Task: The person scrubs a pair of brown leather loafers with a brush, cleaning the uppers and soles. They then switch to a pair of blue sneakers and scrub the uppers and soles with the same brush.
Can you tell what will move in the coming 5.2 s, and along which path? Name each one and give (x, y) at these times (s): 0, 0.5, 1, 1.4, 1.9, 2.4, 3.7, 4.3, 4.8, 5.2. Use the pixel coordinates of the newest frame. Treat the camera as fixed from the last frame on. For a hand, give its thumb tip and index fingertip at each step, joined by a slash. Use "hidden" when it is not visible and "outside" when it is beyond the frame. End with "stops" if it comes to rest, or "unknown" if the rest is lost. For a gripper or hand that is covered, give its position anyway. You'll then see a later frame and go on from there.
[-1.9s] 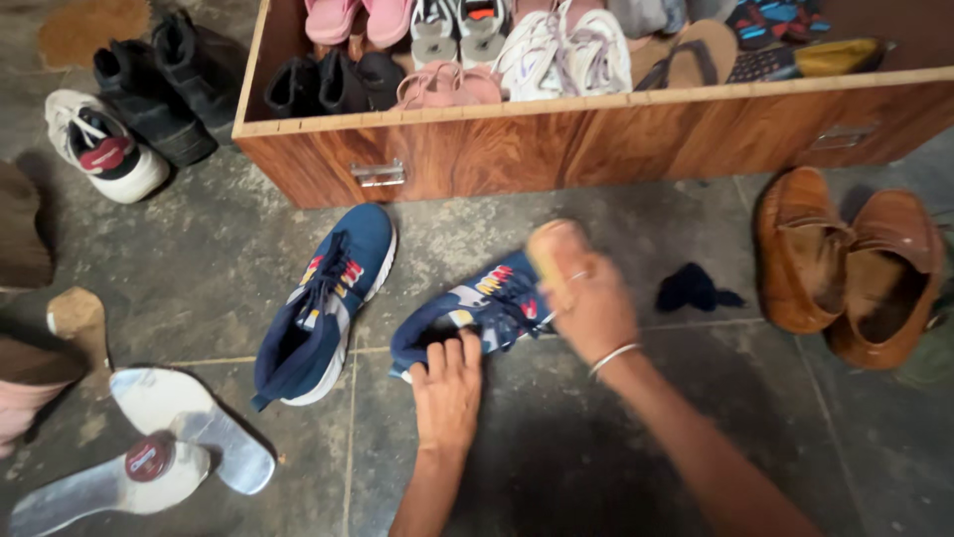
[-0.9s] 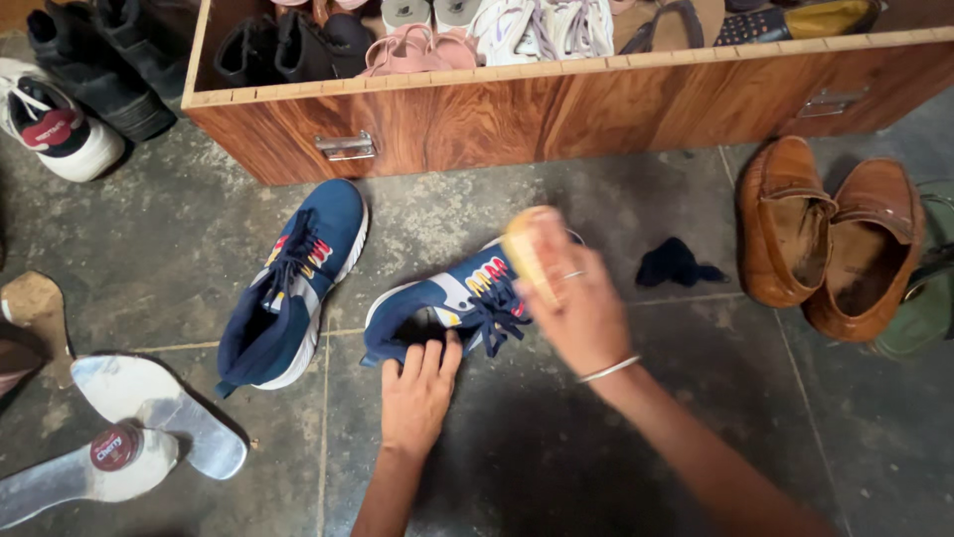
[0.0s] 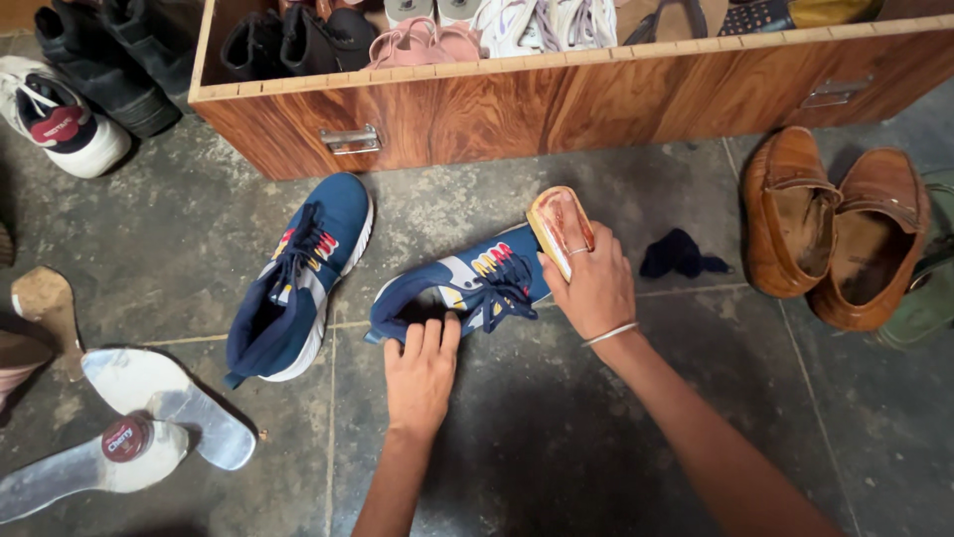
wooden shoe brush: (563, 233) (572, 243) (521, 243) (486, 274) (489, 254) (561, 202) (288, 279) (392, 348) (391, 399) (413, 328)
blue sneaker: (465, 288) (468, 273) (460, 268) (463, 259) (463, 270) (466, 277) (463, 276) (493, 278) (499, 276) (522, 270)
left hand: (446, 348)/(448, 313) (464, 284)/(433, 298) (453, 275)/(431, 304) (456, 322)/(433, 295) (439, 319)/(443, 291) (436, 317)/(441, 295) (322, 298)/(263, 265) (374, 318)/(344, 307) (398, 367)/(332, 347) (411, 304)/(353, 287)
right hand: (541, 257)/(567, 194) (555, 235)/(597, 180) (515, 272)/(520, 229) (503, 294)/(506, 232) (495, 288)/(497, 233) (540, 225)/(583, 158) (416, 333)/(415, 300) (437, 328)/(436, 290) (447, 318)/(449, 276) (457, 298)/(462, 260)

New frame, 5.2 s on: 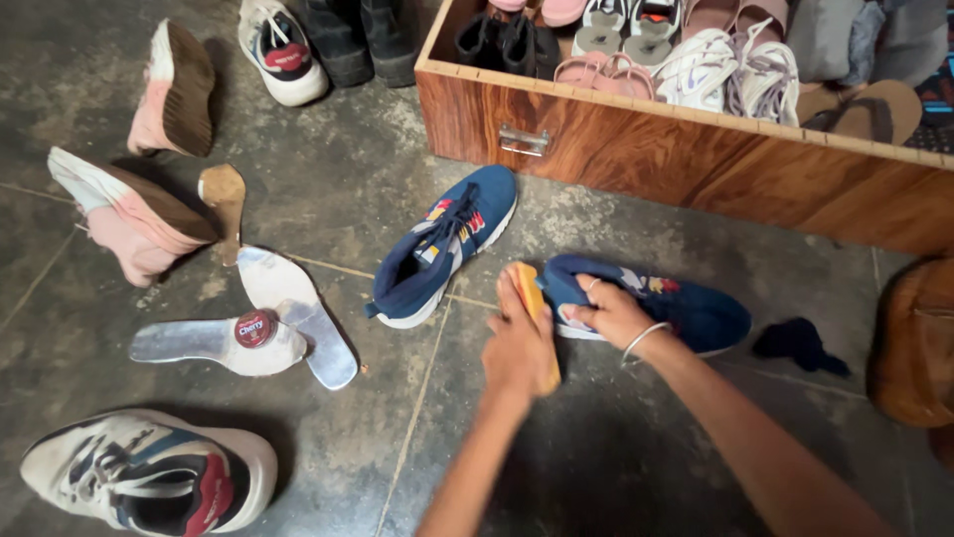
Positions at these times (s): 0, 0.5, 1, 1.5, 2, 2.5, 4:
wooden shoe brush: (534, 325) (503, 299) (534, 338) (558, 288) (553, 291) (549, 264) (652, 267)
blue sneaker: (644, 307) (627, 305) (637, 307) (585, 260) (589, 264) (560, 291) (614, 320)
left hand: (540, 304)/(491, 272) (517, 295)/(483, 251) (546, 327)/(537, 275) (558, 325)/(556, 262) (545, 321)/(538, 257) (564, 301)/(573, 242) (610, 256)/(625, 245)
right hand: (568, 313)/(578, 280) (574, 337)/(564, 309) (564, 338)/(588, 345) (583, 334)/(579, 312) (582, 333)/(587, 313) (578, 351)/(592, 322) (688, 240)/(631, 245)

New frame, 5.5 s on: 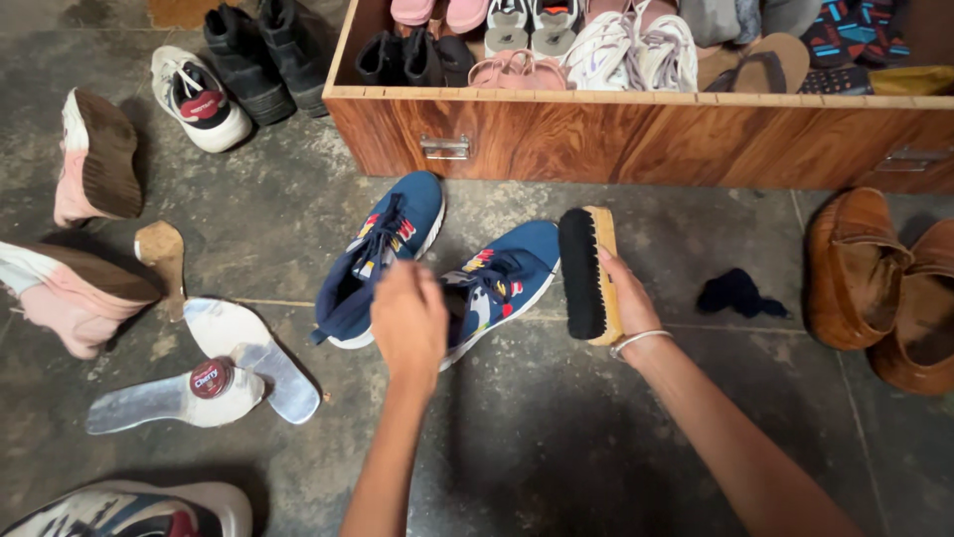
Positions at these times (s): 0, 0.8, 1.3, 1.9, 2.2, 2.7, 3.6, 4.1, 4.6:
wooden shoe brush: (589, 274) (598, 279) (477, 343) (502, 293) (564, 227) (510, 326) (635, 270) (637, 224) (587, 249)
blue sneaker: (492, 289) (484, 296) (486, 323) (484, 337) (488, 325) (501, 310) (508, 275) (567, 273) (670, 264)
left hand: (434, 277)/(422, 268) (490, 304)/(459, 279) (456, 307)/(447, 303) (441, 298)/(438, 305) (465, 300)/(432, 283) (483, 308)/(481, 281) (508, 317)/(493, 256) (592, 328)/(535, 269) (401, 282)/(371, 272)
right hand: (603, 253)/(582, 253) (584, 283)/(620, 241) (494, 375)/(475, 317) (519, 317)/(513, 257) (552, 253)/(582, 198) (518, 349)/(529, 277) (621, 298)/(645, 242) (617, 259)/(671, 197) (575, 280)/(607, 207)

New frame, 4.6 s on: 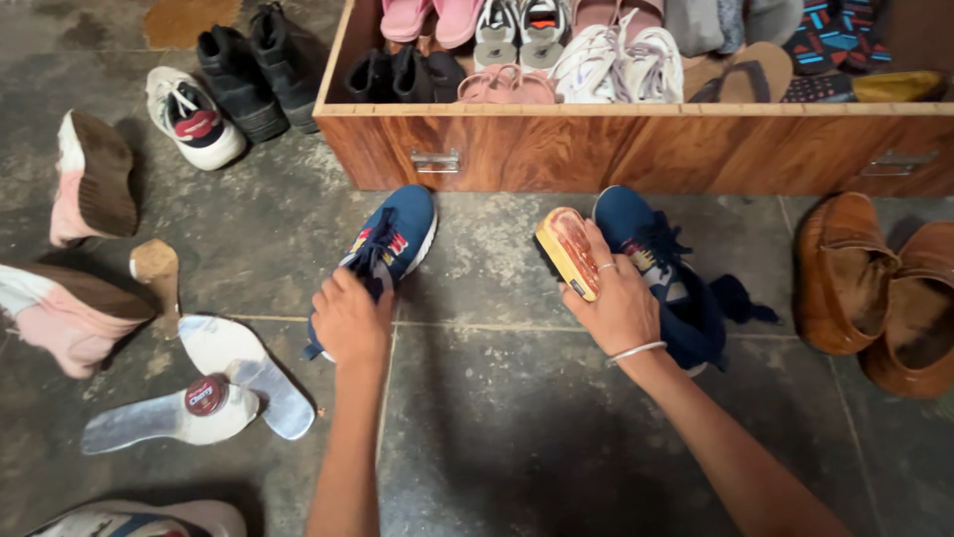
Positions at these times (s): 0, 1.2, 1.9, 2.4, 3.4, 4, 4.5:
wooden shoe brush: (572, 260) (527, 246) (546, 237) (560, 196) (465, 263) (518, 238) (467, 262)
blue sneaker: (376, 265) (459, 290) (460, 289) (464, 298) (461, 309) (457, 309) (444, 287)
left hand: (390, 294)/(360, 284) (476, 343)/(454, 269) (475, 348)/(456, 271) (473, 330)/(481, 282) (484, 342)/(487, 298) (482, 347)/(478, 282) (437, 281)/(422, 261)
right hand: (562, 290)/(591, 217) (527, 272)/(528, 222) (535, 261)/(551, 209) (534, 233)/(538, 181) (474, 293)/(464, 245) (521, 275)/(517, 223) (488, 290)/(496, 229)

